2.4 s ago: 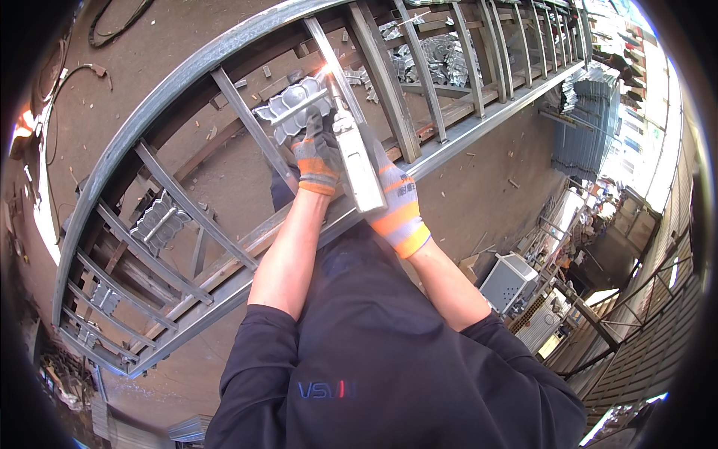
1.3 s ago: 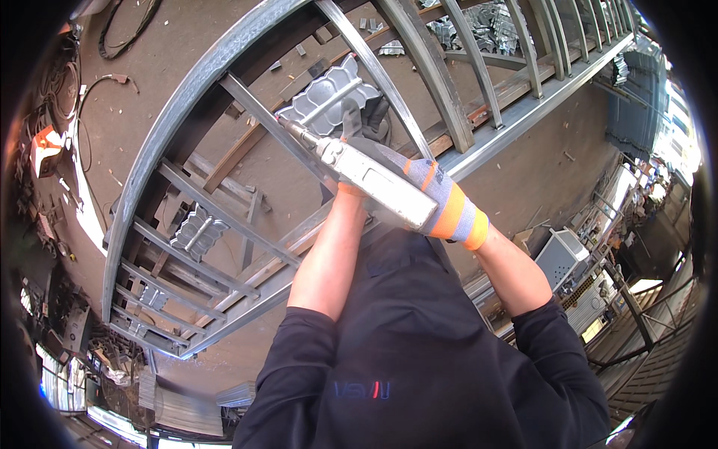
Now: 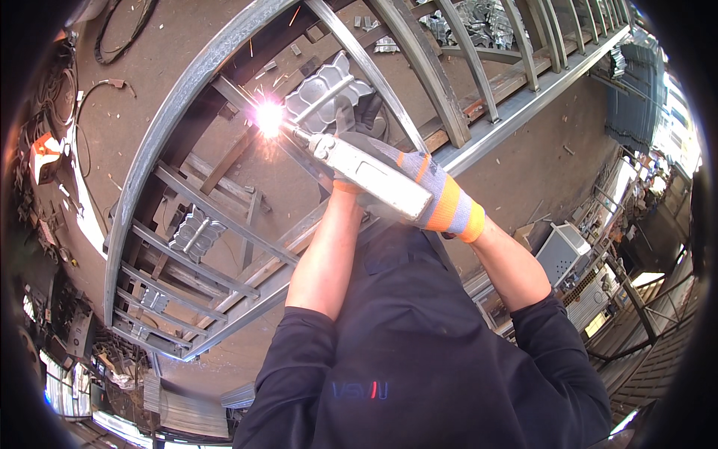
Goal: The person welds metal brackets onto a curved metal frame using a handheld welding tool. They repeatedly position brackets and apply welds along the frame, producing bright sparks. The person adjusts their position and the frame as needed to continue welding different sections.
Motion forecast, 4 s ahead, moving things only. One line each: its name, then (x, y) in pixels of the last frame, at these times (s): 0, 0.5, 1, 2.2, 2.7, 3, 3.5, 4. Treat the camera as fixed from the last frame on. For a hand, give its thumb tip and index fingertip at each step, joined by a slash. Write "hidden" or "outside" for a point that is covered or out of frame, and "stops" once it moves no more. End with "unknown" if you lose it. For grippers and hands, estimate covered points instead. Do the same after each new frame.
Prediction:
handheld welding gun: (365, 172) (399, 182) (400, 173) (463, 145) (469, 157) (471, 160) (483, 163) (456, 175)
left hand: (352, 110)/(362, 92) (373, 170)/(363, 147) (385, 211)/(375, 184) (323, 107)/(327, 101) (331, 129)/(327, 132) (280, 127)/(288, 138) (296, 129)/(300, 127) (294, 130)/(296, 124)
right hand: (379, 193)/(357, 155) (415, 212)/(397, 156) (412, 203)/(387, 153) (460, 180)/(450, 142) (462, 193)/(456, 159) (465, 193)/(457, 158) (473, 203)/(466, 171) (454, 206)/(444, 158)

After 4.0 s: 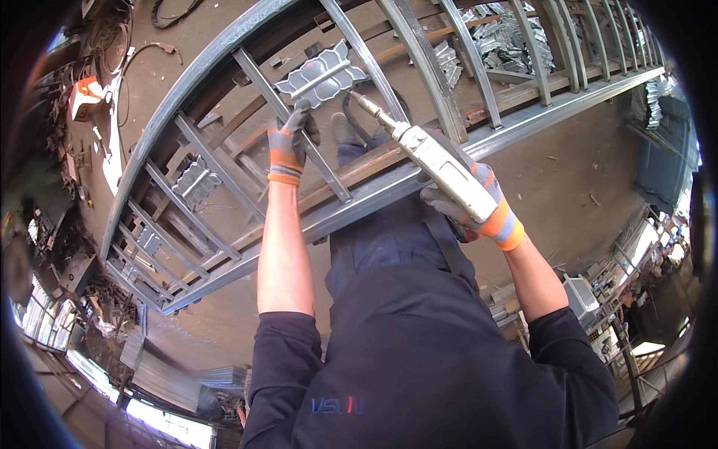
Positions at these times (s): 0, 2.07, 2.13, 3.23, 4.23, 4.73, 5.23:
handheld welding gun: (438, 166) (379, 154) (379, 154) (379, 156) (394, 164) (384, 167) (382, 167)
left hand: (302, 109)/(307, 107) (342, 169)/(302, 167) (342, 168)/(302, 166) (341, 164)/(318, 151) (378, 182)/(383, 135) (370, 178)/(382, 139) (368, 175)/(376, 137)
right hand: (433, 199)/(426, 146) (384, 187)/(364, 140) (384, 187)/(365, 140) (390, 184)/(369, 136) (382, 194)/(392, 170) (372, 192)/(381, 180) (369, 192)/(379, 176)

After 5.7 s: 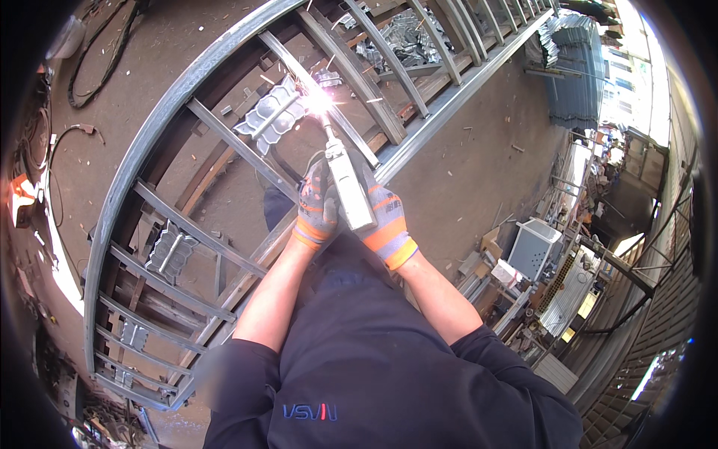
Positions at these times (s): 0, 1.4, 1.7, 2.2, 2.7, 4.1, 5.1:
handheld welding gun: (347, 180) (462, 186) (510, 165) (540, 145) (533, 117) (455, 71) (443, 64)
ornamental metal bracket: outside outside outside outside (427, 41) (382, 38) (387, 33)
left hand: (334, 194)/(333, 156) (368, 97)/(372, 86) outside outside (417, 44)/(417, 41) (391, 48)/(386, 45) (394, 43)/(390, 41)
right hand: (344, 206)/(348, 193) (451, 200)/(462, 163) (502, 178)/(506, 154) (525, 153)/(523, 136) (525, 126)/(525, 102) (455, 91)/(454, 78) (445, 82)/(442, 71)

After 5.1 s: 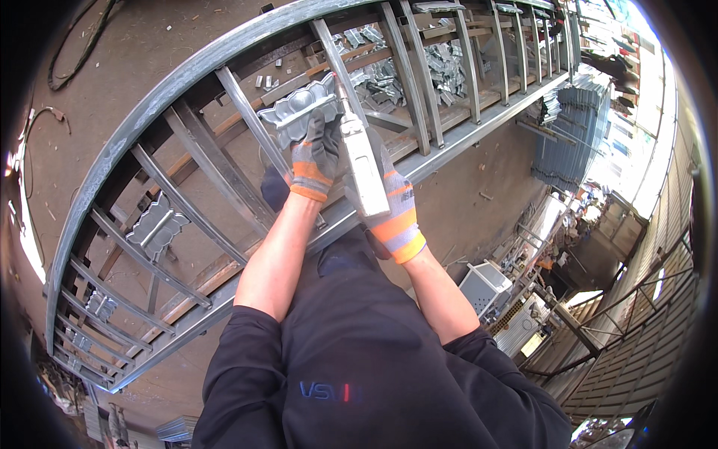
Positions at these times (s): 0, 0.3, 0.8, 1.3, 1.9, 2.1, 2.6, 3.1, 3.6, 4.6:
handheld welding gun: (361, 163) (361, 163) (359, 162) (359, 161) (371, 183) (379, 206) (375, 197) (369, 195) (368, 196) (379, 215)
left hand: (316, 116)/(316, 109) (312, 115)/(316, 108) (310, 116)/(322, 112) (309, 116)/(320, 112) (310, 112)/(324, 106) (309, 112)/(318, 105) (311, 119)/(310, 111) (311, 117)/(310, 110) (310, 118)/(315, 119) (292, 178)/(277, 156)
right hand: (355, 189)/(356, 174) (352, 189)/(357, 166) (349, 194)/(357, 169) (349, 191)/(359, 168) (359, 209)/(364, 190) (366, 223)/(371, 204) (362, 219)/(372, 190) (360, 216)/(371, 187) (358, 218)/(368, 188) (364, 233)/(374, 195)

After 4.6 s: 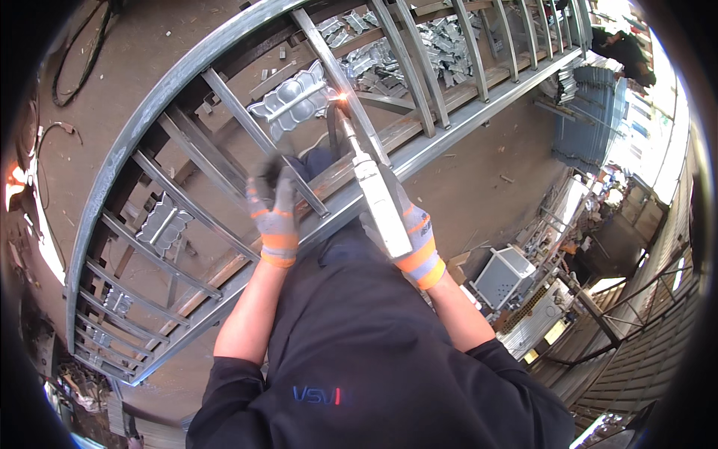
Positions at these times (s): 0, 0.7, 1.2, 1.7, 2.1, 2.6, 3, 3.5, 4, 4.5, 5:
handheld welding gun: (379, 202) (331, 160) (320, 161) (316, 164) (315, 165) (318, 164) (365, 170) (365, 184) (355, 182) stops
left hand: (289, 169)/(273, 148) (262, 137)/(266, 135) (250, 143)/(257, 138) (248, 145)/(253, 137) (247, 145)/(252, 136) (244, 146)/(251, 138) (264, 138)/(269, 135) (272, 156)/(283, 158) (270, 160)/(292, 160) (275, 160)/(292, 156) (273, 161)/(290, 162)
right hand: (365, 221)/(371, 181) (338, 183)/(323, 133) (331, 185)/(315, 134) (328, 189)/(317, 138) (329, 188)/(316, 140) (326, 190)/(312, 136) (366, 197)/(357, 140) (372, 212)/(356, 163) (360, 210)/(344, 160) stops

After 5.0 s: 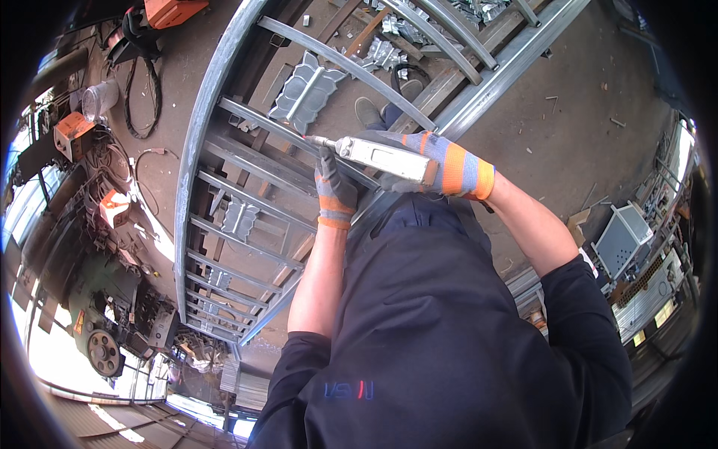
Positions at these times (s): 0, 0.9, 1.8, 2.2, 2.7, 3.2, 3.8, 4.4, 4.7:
handheld welding gun: (380, 157) (381, 156) (404, 156) (653, 162) hidden (671, 106) hidden (631, 44) (609, 37)
left hand: (318, 147)/(343, 142) (320, 147)/(342, 137) (339, 153)/(342, 148) (347, 152)/(326, 144) (330, 140)/(296, 154) outside/(359, 4) outside outside outside
right hand: (392, 186)/(369, 137) (387, 187)/(365, 138) (412, 187)/(393, 132) (632, 187)/(624, 157) unknown

